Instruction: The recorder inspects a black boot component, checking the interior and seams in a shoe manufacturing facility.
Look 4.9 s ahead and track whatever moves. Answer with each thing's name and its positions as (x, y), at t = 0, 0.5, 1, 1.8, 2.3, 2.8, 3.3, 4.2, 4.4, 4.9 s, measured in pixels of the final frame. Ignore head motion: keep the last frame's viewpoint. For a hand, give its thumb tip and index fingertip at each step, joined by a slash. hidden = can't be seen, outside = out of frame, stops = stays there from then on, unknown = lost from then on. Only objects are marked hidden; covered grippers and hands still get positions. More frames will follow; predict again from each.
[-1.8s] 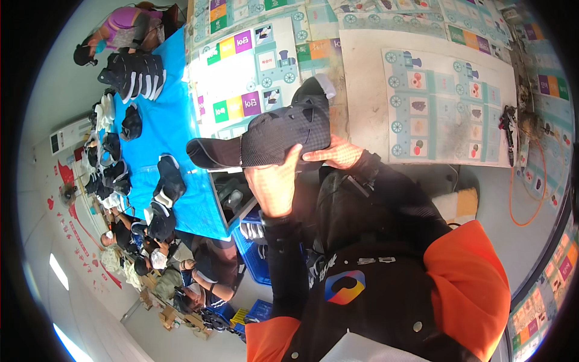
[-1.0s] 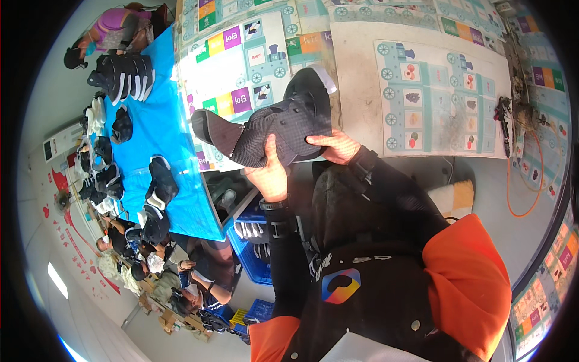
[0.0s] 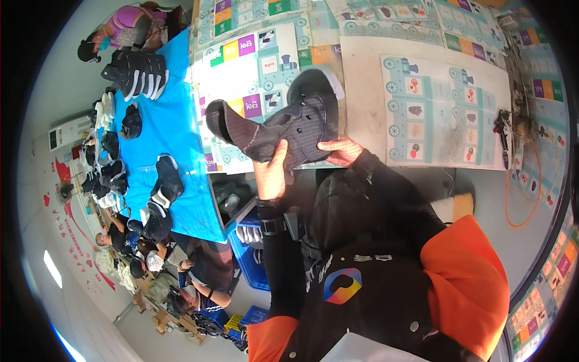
left hand: (283, 140)/(276, 128) (277, 148)/(265, 133) (275, 140)/(247, 132) (272, 131)/(247, 122) (279, 134)/(268, 128) (283, 137)/(278, 131) (279, 145)/(275, 136) (281, 144)/(279, 140) (281, 143)/(279, 140) (273, 142)/(272, 138)
right hand: (319, 142)/(306, 132) (319, 147)/(308, 129) (321, 148)/(300, 128) (326, 135)/(300, 126) (333, 140)/(306, 127) (320, 135)/(309, 126) (314, 149)/(306, 132) stops

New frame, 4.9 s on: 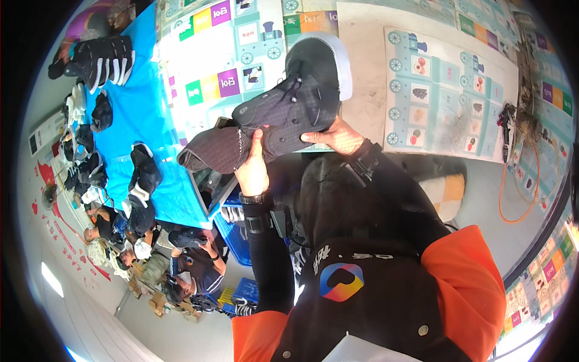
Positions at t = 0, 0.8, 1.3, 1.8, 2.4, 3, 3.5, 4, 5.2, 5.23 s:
black boot upper with white edge: (278, 113) (272, 115) (270, 108) (276, 105) (279, 105) (284, 108) (233, 135) (150, 247) (146, 309) (148, 297)
left hand: (255, 130)/(253, 124) (261, 119)/(243, 114) (269, 113)/(247, 102) (268, 106)/(257, 105) (273, 116)/(256, 111) (272, 113)/(271, 110) (222, 147)/(208, 134) (126, 280)/(118, 239) (105, 294)/(81, 276) (109, 281)/(80, 257)
right hand: (302, 135)/(299, 116) (305, 129)/(296, 106) (305, 125)/(295, 98) (306, 123)/(298, 104) (306, 127)/(300, 108) (308, 129)/(302, 109) (301, 143)/(278, 115) (289, 253)/(229, 184) (230, 338)/(135, 295) (231, 332)/(138, 290)

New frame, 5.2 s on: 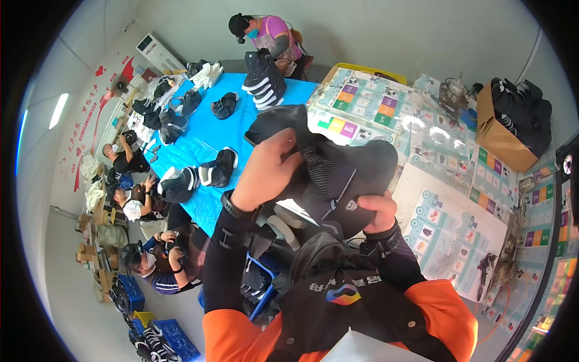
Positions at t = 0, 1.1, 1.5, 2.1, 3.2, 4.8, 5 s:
black boot upper with white edge: (329, 172) (333, 174) (329, 174) (321, 179) (356, 189) (363, 166) (343, 151)
left hand: (291, 155)/(301, 135) (306, 208)/(295, 194) (331, 224)/(311, 201) (317, 202)/(308, 191) (271, 195)/(286, 177) (348, 203)/(332, 173) (338, 191)/(319, 167)
right hand: (359, 197)/(349, 163) (376, 209)/(360, 166) (354, 198)/(335, 174) (363, 176)/(341, 164) (309, 210)/(322, 209) (334, 198)/(336, 191) (332, 195)/(330, 190)

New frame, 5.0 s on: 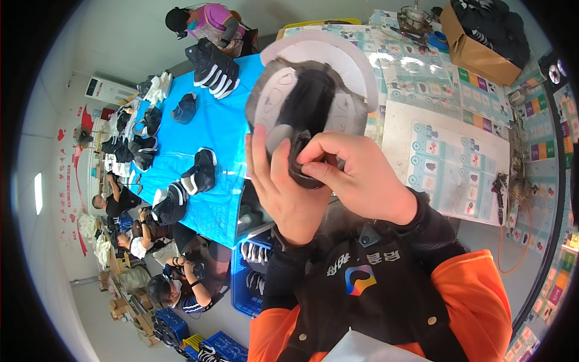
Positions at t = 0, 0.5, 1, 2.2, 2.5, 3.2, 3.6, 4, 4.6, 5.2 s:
black boot upper with white edge: (309, 107) (292, 107) (292, 108) (270, 122) (289, 142) (289, 148) (287, 143) (276, 147) (276, 146) (294, 169)
left hand: (321, 155)/(286, 136) (312, 153)/(275, 146) (308, 150)/(266, 138) (298, 224)/(298, 208) (301, 240)/(305, 237) (302, 248)/(303, 243) (302, 255)/(305, 252) (287, 257)/(289, 253) (285, 258)/(286, 257) (284, 261)/(281, 259)
right hand: (313, 165)/(310, 159) (300, 165)/(297, 158) (306, 169)/(293, 161) (329, 235)/(321, 222) (363, 204)/(351, 195) (318, 210)/(322, 204) (324, 189)/(329, 182) (315, 195)/(307, 186) (313, 199)/(298, 190) (334, 232)/(331, 225)

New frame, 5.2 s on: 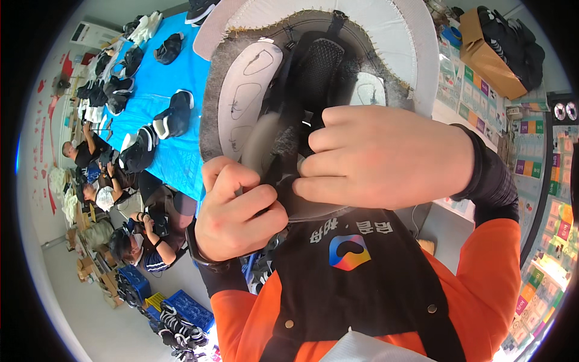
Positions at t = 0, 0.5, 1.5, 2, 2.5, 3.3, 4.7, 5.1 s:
black boot upper with white edge: (308, 101) (314, 101) (327, 85) (327, 107) (337, 151) (325, 85) (275, 107) (283, 127)
left hand: (273, 218)/(272, 215) (293, 216)/(271, 207) (304, 194)/(298, 174) (316, 211)/(316, 198) (322, 236)/(317, 203) (300, 182)/(300, 173) (279, 140)/(310, 118) (306, 160)/(324, 151)
right hand: (345, 186)/(344, 177) (335, 191)/(338, 183) (350, 190)/(346, 178) (366, 176)/(348, 170) (355, 196)/(356, 189) (374, 230)/(381, 214) (350, 91)/(358, 96) (349, 108)/(359, 120)

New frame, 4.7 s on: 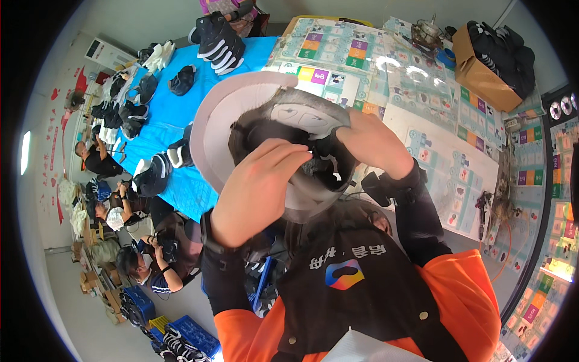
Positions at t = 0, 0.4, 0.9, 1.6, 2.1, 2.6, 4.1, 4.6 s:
black boot upper with white edge: (279, 145) (286, 162) (296, 157) (291, 158) (283, 161) (305, 178) (326, 187) (319, 178)
left hand: (282, 174)/(307, 155) (306, 191)/(322, 183) (297, 190)/(303, 175) (299, 195)/(299, 186) (283, 196)/(297, 180) (308, 215)/(315, 204) (329, 237)/(329, 225) (311, 232)/(332, 227)
right hand: (344, 128)/(352, 132) (344, 143)/(354, 153) (349, 143)/(356, 146) (323, 197)/(334, 186) (319, 194)/(323, 188) (345, 219)/(342, 201) (358, 240)/(358, 223) (363, 230)/(361, 220)

